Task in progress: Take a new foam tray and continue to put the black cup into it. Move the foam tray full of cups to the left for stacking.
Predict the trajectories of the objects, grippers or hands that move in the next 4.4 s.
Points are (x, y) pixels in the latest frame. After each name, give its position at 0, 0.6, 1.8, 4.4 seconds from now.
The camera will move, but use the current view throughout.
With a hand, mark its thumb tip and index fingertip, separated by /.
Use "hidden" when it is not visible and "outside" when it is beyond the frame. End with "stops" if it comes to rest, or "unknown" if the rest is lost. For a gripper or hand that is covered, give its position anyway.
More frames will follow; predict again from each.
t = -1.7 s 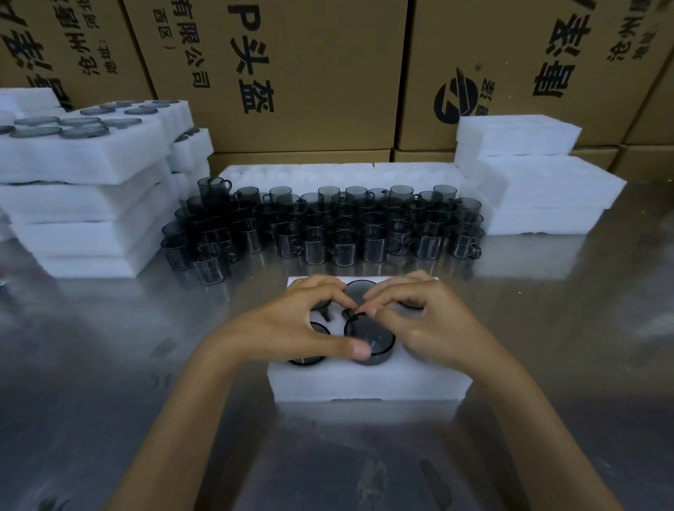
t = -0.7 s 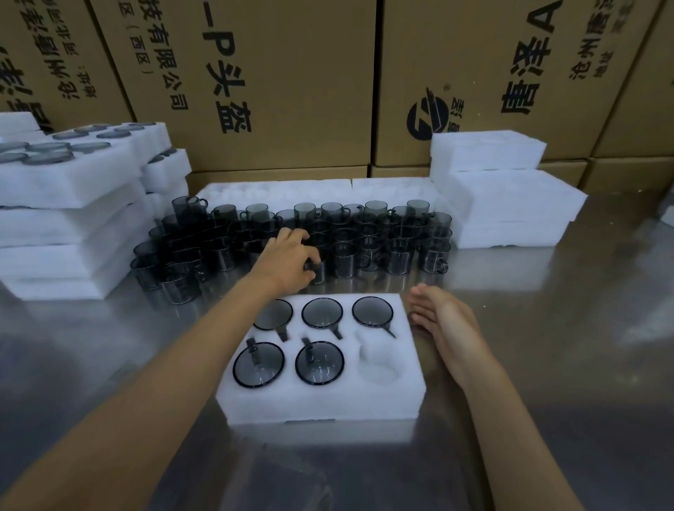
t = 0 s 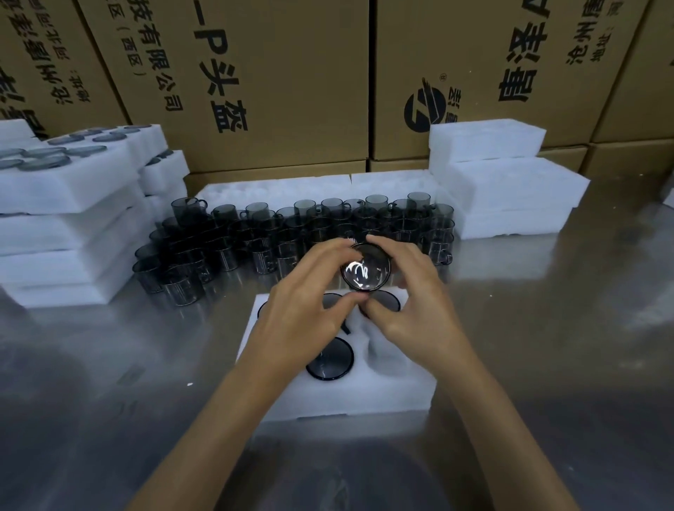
black glass cup: (365, 268) (383, 315) (387, 349) (71, 337)
left hand: (358, 291)/(359, 255) (390, 330)/(386, 285) (395, 373)/(384, 335) (374, 308)/(387, 311)
right hand: (361, 297)/(365, 239) (385, 352)/(377, 301) (398, 349)/(393, 276) (400, 305)/(393, 318)

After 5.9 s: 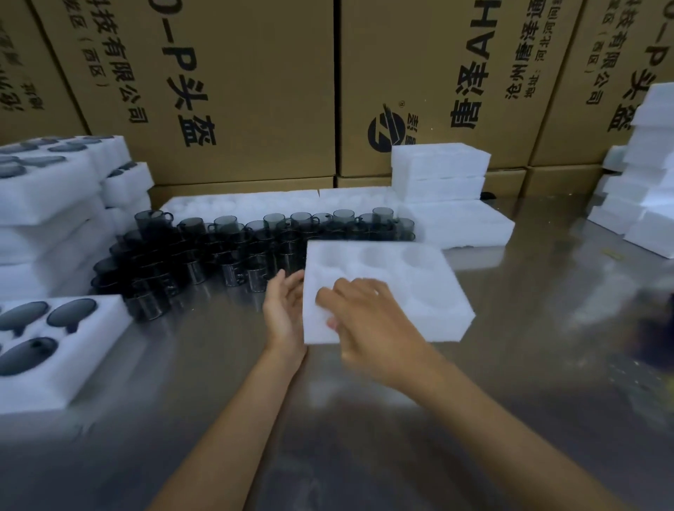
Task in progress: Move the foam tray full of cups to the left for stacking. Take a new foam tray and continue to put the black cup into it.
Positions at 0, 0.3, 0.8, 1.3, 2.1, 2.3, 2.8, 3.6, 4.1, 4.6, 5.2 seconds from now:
white foam tray: (384, 290) (357, 344) (352, 340) (352, 340) (337, 347) (337, 347) (337, 347) (337, 347) (337, 347) (337, 347) (342, 349)
black glass cup: (398, 261) (398, 261) (398, 259) (400, 258) (288, 285) (281, 281) (295, 289) (286, 346) (285, 351) (288, 357) (287, 356)
left hand: (290, 274)/(315, 276) (297, 312)/(301, 292) (285, 310)/(285, 281) (284, 312)/(283, 282) (306, 306)/(281, 256) (314, 298)/(279, 266) (311, 316)/(295, 271) (275, 353)/(285, 316) (272, 355)/(282, 319) (272, 353)/(282, 308) (248, 290)/(249, 259)
right hand: (338, 320)/(325, 310) (286, 383)/(287, 374) (405, 267)/(415, 270) (413, 264)/(410, 263) (326, 284)/(320, 270) (315, 285)/(312, 277) (317, 277)/(303, 265) (293, 315)/(283, 317) (292, 325)/(281, 327) (284, 338)/(279, 321) (286, 319)/(291, 331)

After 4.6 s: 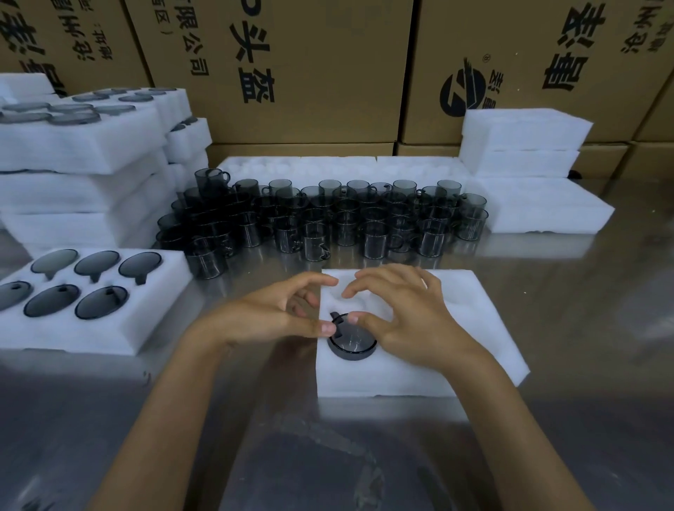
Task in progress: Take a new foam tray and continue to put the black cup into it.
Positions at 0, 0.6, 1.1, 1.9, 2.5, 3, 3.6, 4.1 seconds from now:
black glass cup: (315, 245) (315, 245) (314, 238) (376, 242) (352, 268) (354, 280) stops
left hand: (337, 330)/(346, 282) (304, 258)/(307, 226) (323, 251)/(324, 243) (362, 271)/(358, 208) (353, 289)/(343, 239) (353, 284)/(350, 259) (281, 268)/(272, 228) (296, 256)/(293, 251)
right hand: (347, 315)/(342, 296) (351, 294)/(353, 307) (383, 265)/(369, 271) (380, 258)/(373, 279) (366, 285)/(368, 296) (366, 301)/(358, 264) (384, 285)/(368, 257) (388, 283)/(372, 257)

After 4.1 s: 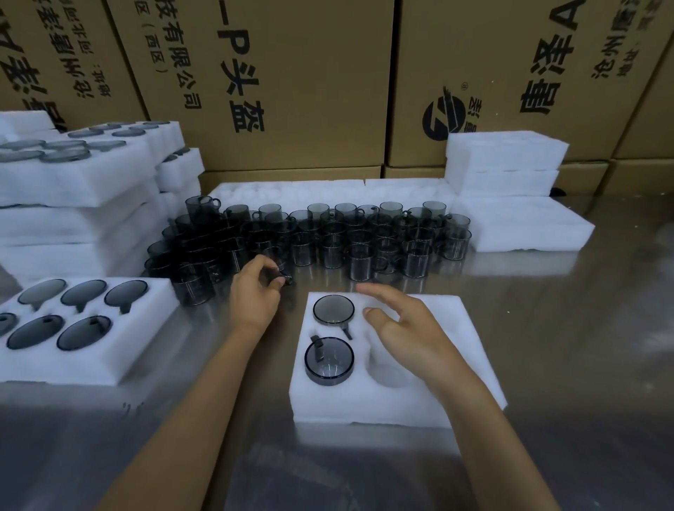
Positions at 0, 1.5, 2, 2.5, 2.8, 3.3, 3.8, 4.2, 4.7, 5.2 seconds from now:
black glass cup: (273, 272) (388, 307) stops
black glass cup: (360, 263) (360, 263) (360, 263) (368, 267) (400, 248) (434, 279) (439, 307) (436, 313) stops
left hand: (282, 280)/(278, 275) (385, 310)/(374, 271) (364, 282)/(368, 271) (363, 278)/(360, 273) (384, 273)/(384, 269) (430, 299)/(423, 247) (430, 314)/(422, 271) (432, 312)/(426, 287) (412, 270)/(412, 235) (429, 286)/(421, 277)
right hand: (367, 306)/(352, 281) (402, 293)/(402, 302) (395, 304)/(402, 295) (434, 279)/(425, 281) (413, 272)/(412, 263) (464, 279)/(463, 303) (450, 290)/(448, 276) (442, 305)/(439, 291) (446, 302)/(437, 305) (458, 290)/(443, 303)

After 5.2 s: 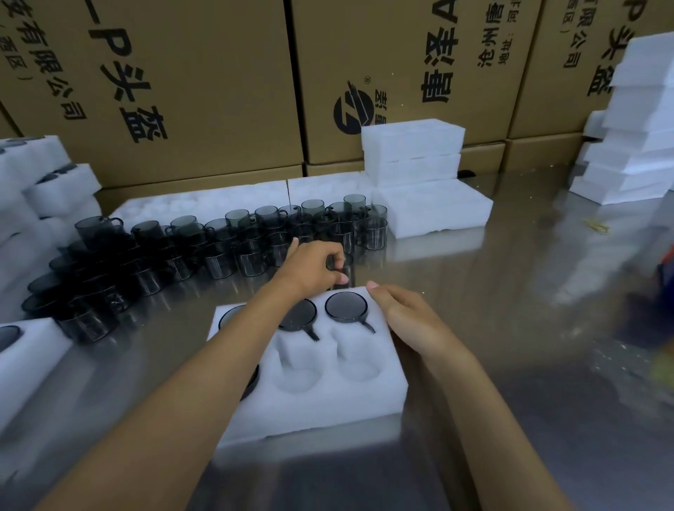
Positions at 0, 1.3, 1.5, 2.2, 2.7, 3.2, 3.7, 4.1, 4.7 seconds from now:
black glass cup: (337, 266) (285, 349) (285, 359) (289, 366) (293, 368) (293, 367) (291, 370) (298, 373) (298, 373)
black glass cup: (306, 256) (306, 256) (306, 256) (306, 256) (306, 256) (306, 256) (306, 256) (306, 256) (319, 263)
left hand: (347, 280)/(337, 272) (285, 368)/(298, 324) (286, 375)/(297, 325) (283, 374)/(267, 289) (292, 372)/(269, 289) (287, 343)/(275, 298) (293, 351)/(278, 296) (287, 256)/(287, 235) (318, 278)/(312, 267)
right hand: (367, 281)/(357, 295) (264, 398)/(287, 334) (296, 358)/(286, 332) (304, 353)/(321, 277) (308, 343)/(334, 277) (306, 331)/(333, 283) (304, 336)/(331, 282) (379, 266)/(377, 272) (370, 277)/(376, 269)

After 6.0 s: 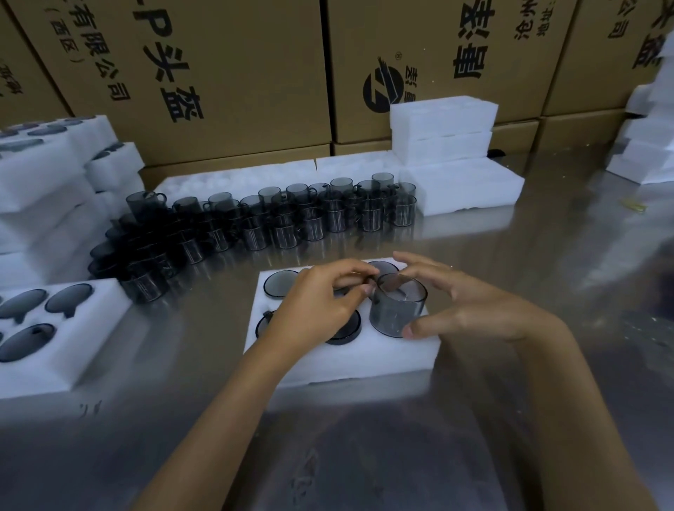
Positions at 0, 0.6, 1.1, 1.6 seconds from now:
left hand: (367, 287)/(379, 274) (389, 300)/(383, 275) (381, 298)/(378, 267) (374, 297)/(372, 265)
right hand: (402, 335)/(384, 291) (398, 293)/(384, 270) (391, 293)/(390, 252) (387, 293)/(379, 268)

